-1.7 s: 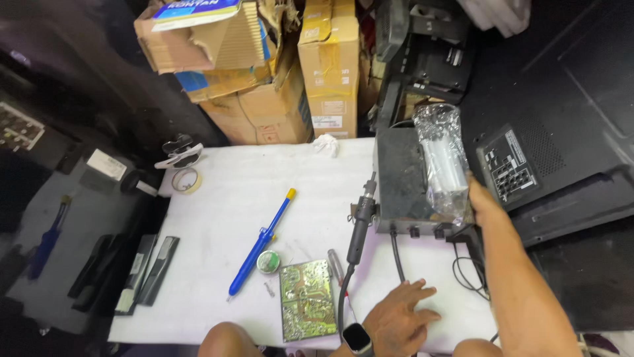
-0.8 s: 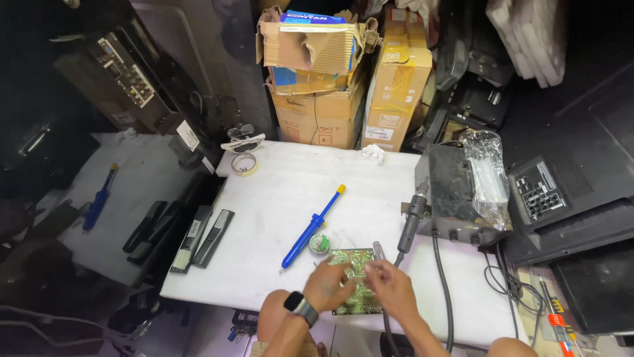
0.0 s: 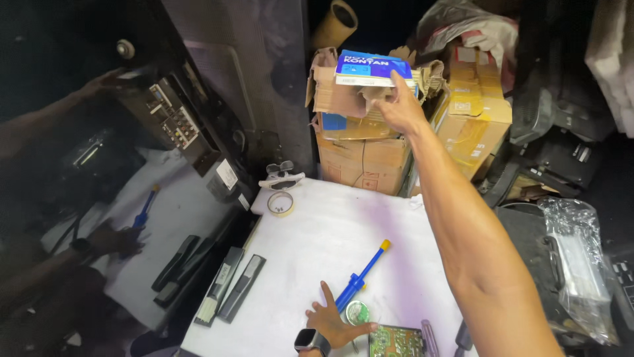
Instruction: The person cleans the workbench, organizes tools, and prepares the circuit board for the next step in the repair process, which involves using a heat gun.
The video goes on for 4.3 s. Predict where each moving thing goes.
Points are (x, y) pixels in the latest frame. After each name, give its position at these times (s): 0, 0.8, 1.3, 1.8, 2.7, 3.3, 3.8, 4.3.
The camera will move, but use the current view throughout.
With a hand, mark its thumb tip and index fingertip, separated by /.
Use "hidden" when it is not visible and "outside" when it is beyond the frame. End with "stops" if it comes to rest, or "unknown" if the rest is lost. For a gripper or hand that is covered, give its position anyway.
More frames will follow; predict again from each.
blue and white receipt notebook: (372, 69) outside outside outside outside (382, 347) (340, 345) outside
black pen: hidden hidden hidden hidden hidden (333, 189) (283, 192) (297, 193)
left hand: (378, 324)/(323, 281) outside/(399, 348) outside outside outside (358, 355)/(357, 322) (342, 349)/(347, 330) outside/(379, 336)
right hand: (371, 105)/(390, 72) outside outside outside (374, 336)/(364, 340) (336, 169)/(339, 180) (300, 184)/(309, 187) (358, 280)/(361, 293)

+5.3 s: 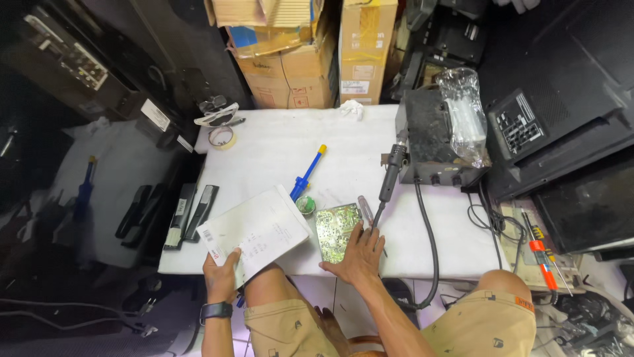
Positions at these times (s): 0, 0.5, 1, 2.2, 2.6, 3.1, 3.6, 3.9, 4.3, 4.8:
blue and white receipt notebook: (255, 236) (282, 250) (318, 255) (351, 244) (356, 242) (356, 241) (355, 244) (354, 241) (358, 244) (358, 244)
green circuit board: (339, 233) (345, 232) (335, 234) (353, 240) (353, 240) (355, 239) (355, 242) (354, 237) (358, 240) (359, 240)
left hand: (235, 249)/(227, 240) (257, 256)/(254, 242) (311, 232)/(308, 224) (318, 246)/(308, 234) (342, 249)/(306, 229) (340, 273)/(329, 217) (342, 273)/(325, 213) (342, 267)/(320, 212) (341, 275)/(326, 220) (345, 281)/(325, 214)
right hand: (316, 261)/(360, 220) (329, 268)/(370, 220) (342, 275)/(357, 212) (409, 287)/(402, 247) (416, 285)/(413, 253) (397, 234)/(406, 233) (409, 238)/(408, 231) (408, 237)/(410, 230) (431, 194)/(462, 176) (432, 193)/(469, 173)

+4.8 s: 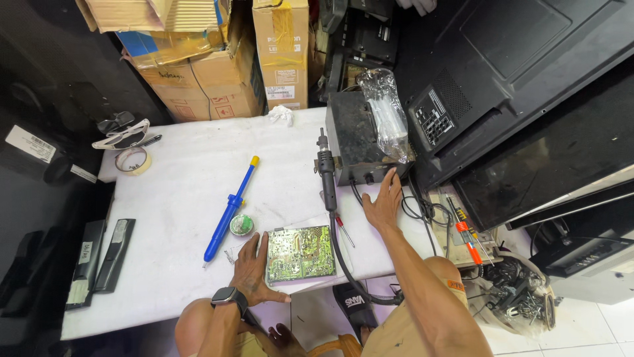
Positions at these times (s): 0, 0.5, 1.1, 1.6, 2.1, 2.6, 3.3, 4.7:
left hand: (291, 299)/(262, 231) (290, 297)/(264, 234) (292, 298)/(266, 232) (293, 296)/(266, 232) (294, 296)/(268, 235) (290, 289)/(265, 233) (307, 287)/(270, 228) (299, 295)/(264, 235)
right hand: (367, 193)/(397, 169) (398, 172)/(408, 163) (398, 174)/(409, 155) (387, 193)/(411, 163) (372, 211)/(381, 194) (381, 198)/(397, 181) (379, 201)/(395, 181) (375, 208)/(393, 186)

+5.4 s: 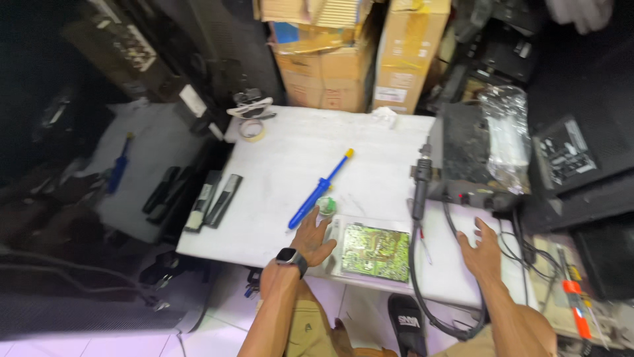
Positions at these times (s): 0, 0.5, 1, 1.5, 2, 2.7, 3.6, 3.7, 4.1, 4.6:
small round flux tin: (326, 207) (326, 207) (326, 200) (313, 182) (310, 181) (310, 181) (310, 181) (310, 181) (310, 181) (309, 176)
round green tin lid: (326, 205) (326, 205) (326, 198) (314, 181) (310, 180) (310, 180) (310, 180) (310, 180) (310, 180) (309, 174)
left hand: (338, 244)/(330, 217) (324, 224)/(327, 194) (330, 215)/(325, 191) (317, 195)/(307, 169) (325, 213)/(321, 197) (369, 282)/(348, 221) (369, 265)/(347, 218) (368, 264)/(347, 216) (321, 195)/(317, 179) (313, 186)/(304, 169)

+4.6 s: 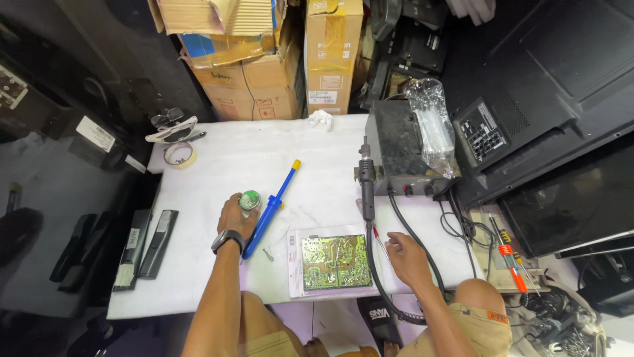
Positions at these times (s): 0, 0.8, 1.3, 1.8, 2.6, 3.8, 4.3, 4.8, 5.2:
small round flux tin: (250, 201) (324, 280) (331, 289) (332, 294) (320, 286) (320, 287) (316, 292) (309, 286) (307, 285)
round green tin lid: (250, 199) (324, 275) (332, 285) (333, 291) (320, 284) (321, 286) (316, 292) (311, 283) (311, 286)
red and clear tester screwdriver: (374, 231) (389, 234) (387, 233) (387, 244) stops
black and yellow screwdriver: (505, 238) (505, 238) (505, 238) (505, 238) (534, 282) (294, 274) (287, 282) (299, 285) (301, 271)
left hand: (256, 211)/(242, 195) (323, 283)/(325, 271) (320, 289)/(340, 274) (321, 291)/(340, 281) (299, 278)/(329, 273) (303, 299)/(307, 270) (311, 292)/(313, 274) (305, 288)/(309, 273) (303, 295)/(303, 272)
right hand: (390, 243)/(389, 235) (382, 237)/(390, 242) (393, 240)/(391, 240) (429, 256)/(432, 242) (544, 296)/(548, 298) (298, 301)/(313, 268) (294, 310)/(309, 279) (295, 298)/(307, 272) (301, 281)/(309, 275)

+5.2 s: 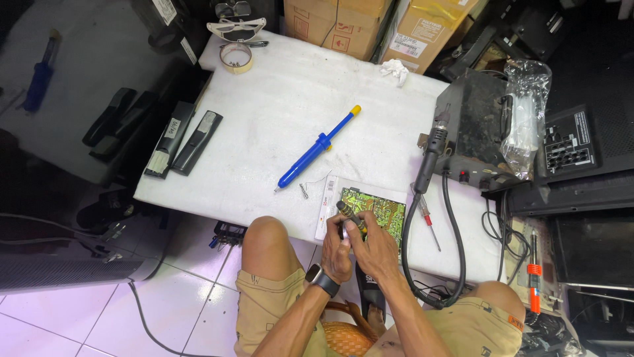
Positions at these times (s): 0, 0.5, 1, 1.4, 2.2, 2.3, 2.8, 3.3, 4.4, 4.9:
small round flux tin: (350, 231) (344, 234) (346, 240) (345, 229) (328, 231) (325, 230) (320, 227) (324, 229) (333, 227) (334, 227)
round green tin lid: (350, 233) (349, 236) (349, 238) (368, 222) (354, 228) (352, 228) (343, 232) (347, 234) stops
black and yellow screwdriver: (352, 216) (342, 225) (339, 237) (369, 220) (352, 201) (353, 200) (365, 187) (410, 209) (387, 255) (386, 253)
left hand: (345, 239)/(348, 217) (342, 238)/(342, 222) (346, 237)/(340, 223) (333, 212)/(357, 225) (314, 215)/(341, 225) (312, 213)/(341, 223) (305, 213)/(334, 220) (310, 214)/(337, 219) (315, 215)/(347, 217) (316, 214)/(350, 218)
right hand: (350, 225)/(355, 223) (338, 234)/(349, 224) (337, 241)/(351, 226) (359, 240)/(362, 218) (357, 212)/(342, 214) (353, 214)/(341, 214) (364, 214)/(366, 212) (384, 224)/(381, 236) (359, 236)/(358, 232) (358, 233)/(357, 229)

